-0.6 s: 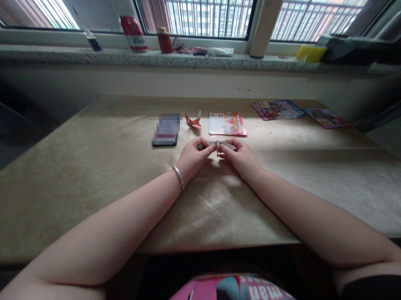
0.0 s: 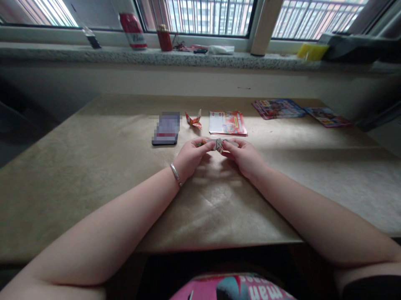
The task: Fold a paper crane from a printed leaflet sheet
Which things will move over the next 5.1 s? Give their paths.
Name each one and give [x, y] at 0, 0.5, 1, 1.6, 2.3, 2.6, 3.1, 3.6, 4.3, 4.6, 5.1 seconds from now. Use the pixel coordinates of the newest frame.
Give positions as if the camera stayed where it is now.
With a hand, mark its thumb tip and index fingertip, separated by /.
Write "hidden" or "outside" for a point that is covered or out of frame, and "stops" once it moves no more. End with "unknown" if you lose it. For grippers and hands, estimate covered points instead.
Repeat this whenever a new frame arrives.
left hand: [218, 144]/[216, 147] [217, 144]/[213, 147] [218, 144]/[215, 147] [217, 142]/[216, 144] [216, 139]/[217, 146] [214, 138]/[217, 143] [214, 138]/[216, 144] [215, 138]/[215, 144] [215, 139]/[218, 144] [215, 137]/[219, 143] [211, 132]/[216, 138]
right hand: [221, 142]/[221, 145] [222, 142]/[222, 144] [223, 141]/[225, 144] [223, 139]/[221, 142] [223, 141]/[220, 140] [222, 140]/[222, 140] [223, 140]/[222, 140] [222, 140]/[223, 141] [222, 139]/[219, 138] [223, 138]/[220, 138] [227, 137]/[225, 137]

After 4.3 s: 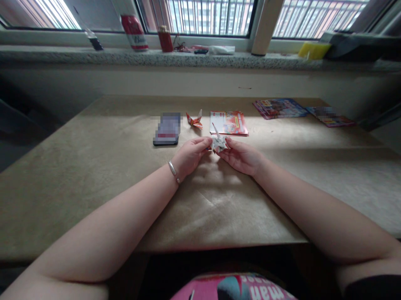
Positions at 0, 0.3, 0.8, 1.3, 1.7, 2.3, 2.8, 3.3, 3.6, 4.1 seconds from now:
white printed paper crane: [219, 143] [220, 143] [219, 141] [218, 140] [218, 139] [226, 137] [223, 143] [219, 149] [221, 156] [196, 136]
left hand: [215, 139]/[218, 144] [215, 137]/[219, 143] [211, 132]/[216, 138] [211, 132]/[216, 136] [210, 131]/[213, 137] [213, 144]/[217, 141] [211, 137]/[215, 132] [216, 145]/[218, 134] [219, 150]/[219, 148] [194, 131]/[191, 131]
right hand: [223, 139]/[220, 138] [223, 138]/[221, 138] [228, 137]/[226, 137] [226, 135]/[222, 138] [228, 135]/[224, 136] [237, 131]/[239, 140] [233, 133]/[229, 138] [228, 137]/[227, 144] [227, 137]/[231, 145] [235, 134]/[234, 136]

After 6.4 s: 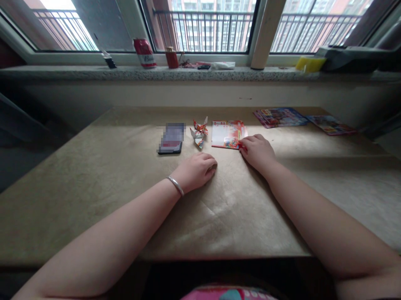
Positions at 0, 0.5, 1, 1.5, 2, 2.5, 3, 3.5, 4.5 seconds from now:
blue and orange leaflet sheet: [229, 134] [229, 135] [229, 140] [230, 157] [223, 167] [222, 167] [221, 176] [223, 173] [225, 169]
left hand: [215, 169]/[217, 167] [212, 167]/[214, 165] [212, 165]/[215, 159] [218, 178]/[222, 163] [210, 188]/[220, 176] [211, 175]/[215, 161] [214, 174]/[220, 167] [216, 165]/[218, 157] [218, 171]/[220, 165]
right hand: [241, 148]/[240, 143] [240, 149]/[239, 143] [236, 152]/[239, 155] [231, 178]/[229, 174] [242, 177]/[235, 175] [242, 179]/[239, 183] [244, 180]/[245, 184] [234, 167]/[236, 171] [232, 161]/[234, 163]

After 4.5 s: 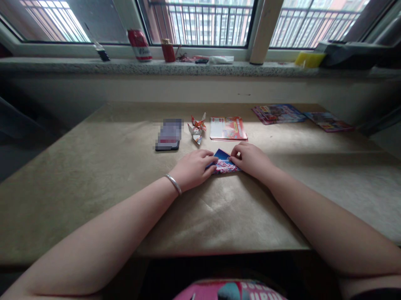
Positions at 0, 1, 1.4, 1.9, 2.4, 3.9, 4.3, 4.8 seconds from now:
left hand: [216, 167]/[218, 161] [217, 167]/[220, 159] [219, 175]/[210, 158] [207, 168]/[207, 163] [206, 160]/[209, 155] [214, 162]/[208, 167] [214, 161]/[212, 164] [213, 155]/[212, 157]
right hand: [231, 157]/[233, 159] [227, 160]/[228, 157] [226, 160]/[229, 156] [228, 157]/[229, 155] [228, 157]/[229, 154] [225, 153]/[227, 151] [224, 153]/[225, 148] [227, 151]/[230, 152]

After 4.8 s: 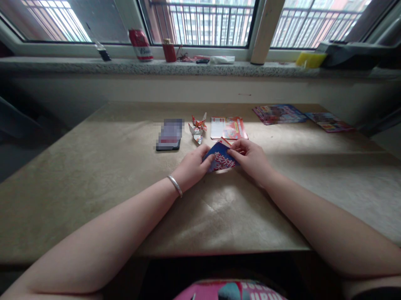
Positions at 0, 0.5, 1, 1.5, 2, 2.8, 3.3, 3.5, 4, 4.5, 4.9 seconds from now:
blue and orange leaflet sheet: [222, 157] [222, 156] [220, 158] [219, 160] [219, 160] [214, 157] [212, 156] [216, 159] [223, 174] [224, 174] [230, 166]
left hand: [214, 155]/[213, 157] [212, 152]/[215, 156] [210, 155]/[216, 151] [212, 151]/[214, 149] [214, 152]/[212, 149] [207, 145]/[205, 145] [206, 144]/[204, 143] [211, 148]/[210, 147] [221, 158]/[219, 157] [219, 162]/[218, 155] [222, 166]/[223, 165]
right hand: [228, 151]/[231, 152] [231, 150]/[234, 148] [226, 154]/[229, 149] [223, 154]/[226, 151] [223, 154]/[225, 152] [223, 155]/[224, 153] [224, 156]/[226, 155] [224, 155]/[226, 157] [223, 155]/[224, 157] [223, 155]/[223, 157] [223, 151]/[224, 153]

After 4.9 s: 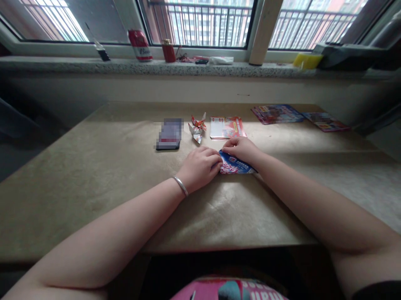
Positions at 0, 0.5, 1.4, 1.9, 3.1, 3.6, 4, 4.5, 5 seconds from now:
blue and orange leaflet sheet: [229, 164] [226, 155] [226, 157] [226, 156] [223, 154] [225, 155] stops
left hand: [222, 164]/[222, 164] [221, 169]/[226, 160] [221, 175]/[227, 165] [218, 177]/[225, 168] stops
right hand: [222, 150]/[224, 152] [220, 144]/[221, 145] [220, 145]/[221, 145] [220, 146]/[221, 144] [225, 162]/[230, 159] [229, 164]/[236, 158] [239, 166]/[246, 160] [250, 166]/[256, 161] [244, 153]/[246, 155]

